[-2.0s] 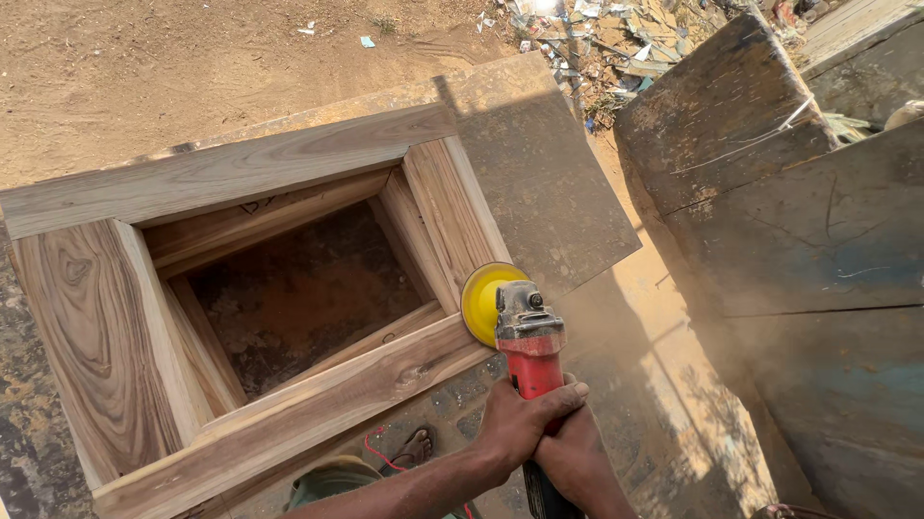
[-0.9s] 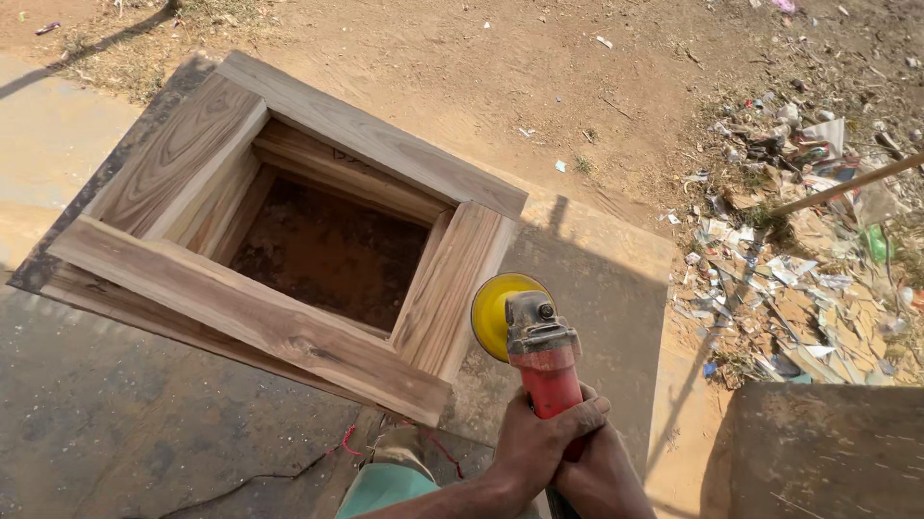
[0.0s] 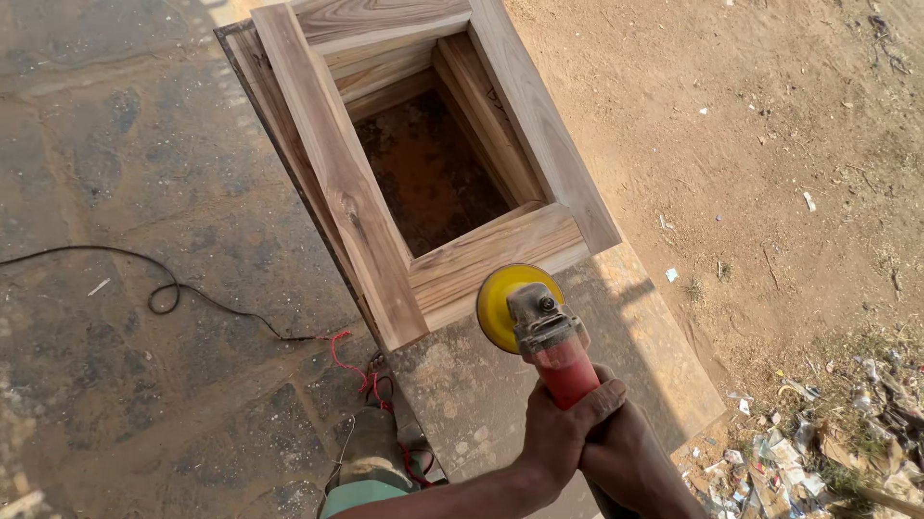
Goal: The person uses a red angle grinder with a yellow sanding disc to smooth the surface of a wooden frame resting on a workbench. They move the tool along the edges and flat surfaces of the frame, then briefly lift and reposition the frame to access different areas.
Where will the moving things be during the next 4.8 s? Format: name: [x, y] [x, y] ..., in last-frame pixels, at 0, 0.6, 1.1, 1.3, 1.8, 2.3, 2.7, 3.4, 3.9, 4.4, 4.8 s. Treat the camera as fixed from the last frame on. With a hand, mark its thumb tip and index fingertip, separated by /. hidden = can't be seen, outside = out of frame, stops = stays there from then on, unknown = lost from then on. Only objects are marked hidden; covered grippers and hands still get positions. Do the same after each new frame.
red angle grinder with yellow disc: [559, 358] [506, 342] [544, 291] [561, 288] [591, 269] [489, 295] [521, 279] [527, 289] [531, 284] [561, 281] [598, 268]
left hand: [616, 389]/[597, 370] [560, 367]/[552, 364] [597, 317]/[585, 312] [612, 310]/[601, 307] [638, 295]/[626, 305] [530, 314]/[528, 310] [559, 300]/[554, 305] [560, 318]/[554, 323] [566, 316]/[557, 322] [607, 294]/[596, 296] [646, 287]/[631, 293]
right hand: [550, 431]/[562, 371] [499, 413]/[511, 358] [551, 365]/[557, 336] [565, 362]/[572, 339] [587, 334]/[591, 319] [494, 358]/[500, 326] [520, 343]/[526, 324] [510, 352]/[522, 334] [521, 355]/[531, 337] [561, 344]/[569, 326] [591, 328]/[602, 306]

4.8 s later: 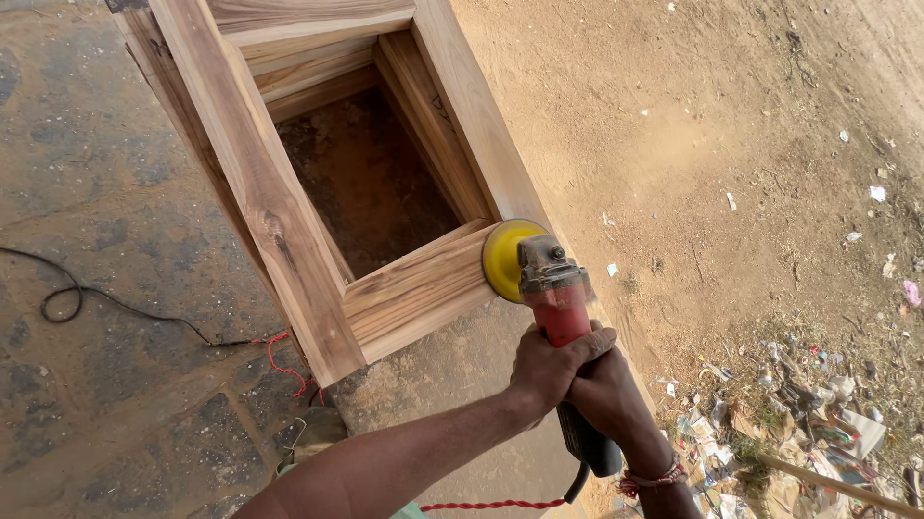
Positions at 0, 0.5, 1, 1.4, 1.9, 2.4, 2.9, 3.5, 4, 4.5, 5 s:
red angle grinder with yellow disc: [559, 307] [515, 319] [534, 319] [528, 300] [555, 311] [577, 307] [532, 353] [498, 366] [563, 358] [473, 396] [470, 377]
left hand: [607, 337]/[591, 338] [561, 352]/[547, 358] [578, 357]/[565, 363] [567, 339]/[557, 349] [587, 350]/[564, 357] [609, 349]/[586, 359] [571, 398]/[561, 399] [548, 395]/[535, 384] [601, 403]/[578, 399] [523, 428]/[510, 417] [508, 422]/[500, 413]
right hand: [546, 371]/[559, 345] [504, 388]/[522, 364] [517, 386]/[532, 363] [506, 368]/[523, 346] [521, 363]/[528, 349] [548, 361]/[549, 352] [505, 421]/[518, 396] [488, 439]/[500, 385] [530, 420]/[542, 394] [459, 473]/[472, 410] [445, 448]/[470, 389]

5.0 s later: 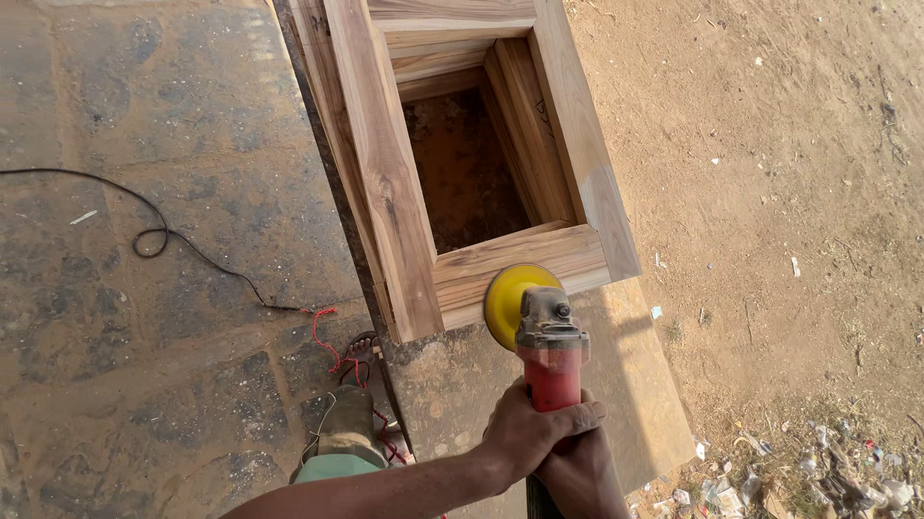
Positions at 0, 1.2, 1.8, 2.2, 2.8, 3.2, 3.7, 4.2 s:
red angle grinder with yellow disc: [553, 369] [489, 298] [381, 63] [417, 197] [406, 188] [375, 128] [394, 354] [399, 59]
left hand: [597, 413]/[581, 406] [494, 331]/[483, 343] [387, 87]/[386, 114] [401, 199]/[397, 219] [381, 195]/[382, 217] [361, 145]/[364, 161] [348, 341]/[339, 343] [400, 69]/[397, 97]
right hand: [519, 432]/[545, 382] [426, 338]/[459, 331] [322, 82]/[354, 100] [350, 192]/[403, 215] [338, 169]/[388, 194] [318, 121]/[369, 148] [338, 310]/[375, 350] [342, 68]/[375, 92]

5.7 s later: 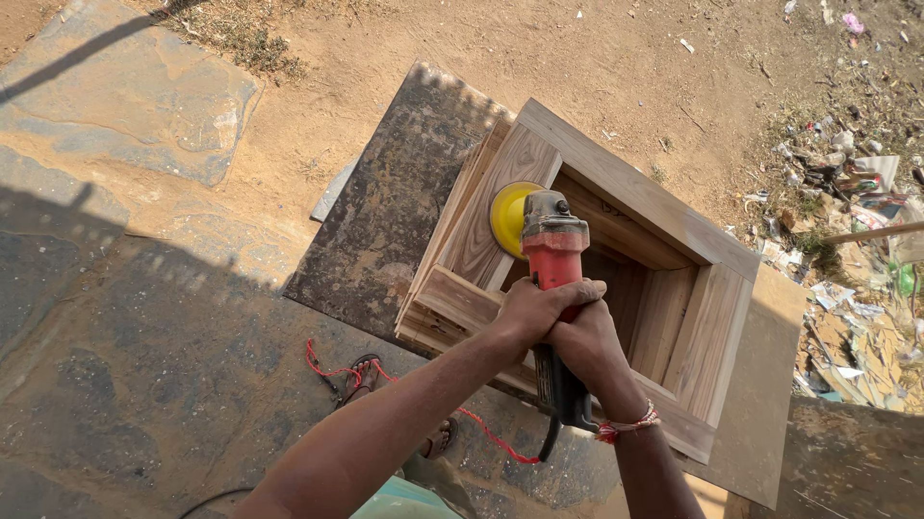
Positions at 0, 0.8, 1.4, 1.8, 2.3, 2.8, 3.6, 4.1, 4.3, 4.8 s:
red angle grinder with yellow disc: [554, 259] [657, 455] [531, 305] [566, 162] [593, 164] [636, 208] [658, 205] [728, 250] [736, 278] [717, 356]
left hand: [589, 294]/[582, 303] [695, 513]/[664, 505] [585, 325]/[574, 326] [611, 171]/[599, 186] [630, 177]/[616, 198] [678, 219]/[655, 239] [695, 223]/[675, 237] [767, 274]/[732, 291] [776, 306]/[742, 322] [765, 391]/[732, 398]
right hand: [532, 325]/[540, 312] [612, 490]/[629, 452] [542, 376]/[547, 345] [562, 220]/[566, 213] [567, 212]/[576, 205] [610, 252]/[619, 244] [634, 246]/[640, 235] [701, 289]/[696, 282] [709, 322]/[705, 313] [680, 402]/[687, 388]

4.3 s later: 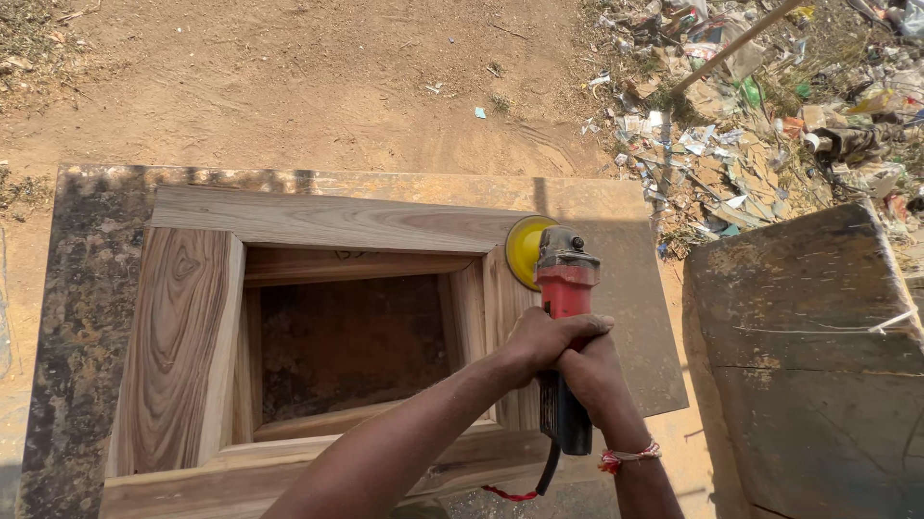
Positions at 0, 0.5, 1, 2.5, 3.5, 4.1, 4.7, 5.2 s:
red angle grinder with yellow disc: [566, 290] [570, 393] outside outside outside outside outside outside
rectangular wooden frame: [346, 346] [346, 346] [346, 346] [346, 346] [346, 346] [348, 344] [320, 475] [314, 223]
left hand: [605, 322]/[587, 338] [615, 439]/[596, 439] outside [419, 510]/[347, 450] outside [395, 499]/[387, 407] outside/[333, 505] [401, 192]/[379, 87]
right hand: [554, 352]/[551, 337] [549, 461]/[559, 430] outside outside outside/[626, 516] outside/[616, 507] outside outside

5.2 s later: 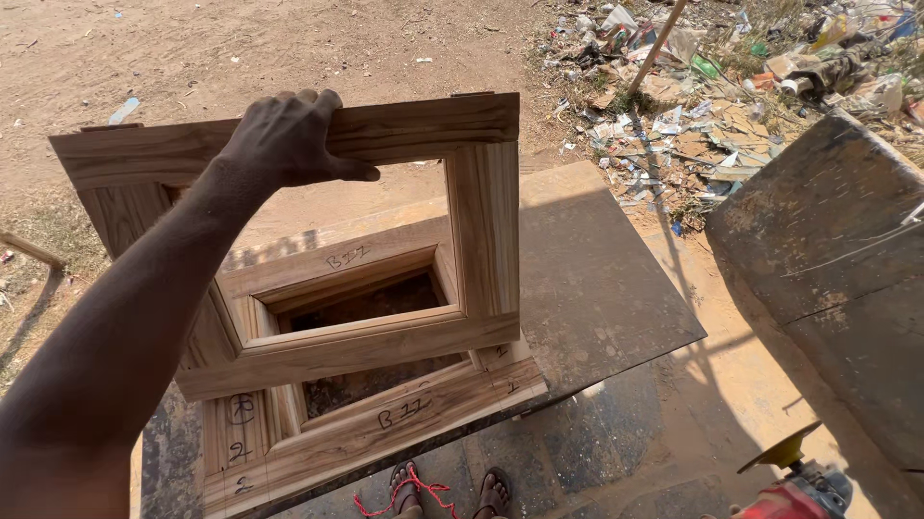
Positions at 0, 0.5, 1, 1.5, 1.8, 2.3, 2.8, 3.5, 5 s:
red angle grinder with yellow disc: [794, 493] [796, 514] [769, 498] [754, 375] [741, 378] [775, 504] outside outside [714, 377]
rectangular wooden frame: [325, 245] [354, 360] [342, 369] [386, 384] [401, 369] [386, 364] [447, 338] [585, 336] [610, 326]
left hand: [368, 183]/[326, 120] [441, 261]/[410, 206] [567, 428]/[514, 355] outside/[319, 472] [308, 442]/[272, 449] [285, 430]/[245, 475] [280, 418]/[362, 359] [534, 464]/[521, 380] [685, 477]/[681, 473]
right hand: [744, 468]/[761, 459] [746, 483]/[762, 476] [738, 474]/[750, 465] [650, 401]/[658, 389] [652, 399]/[658, 387] [735, 475]/[744, 468] [778, 505]/[785, 500] [834, 503]/[837, 500] [677, 420]/[673, 409]

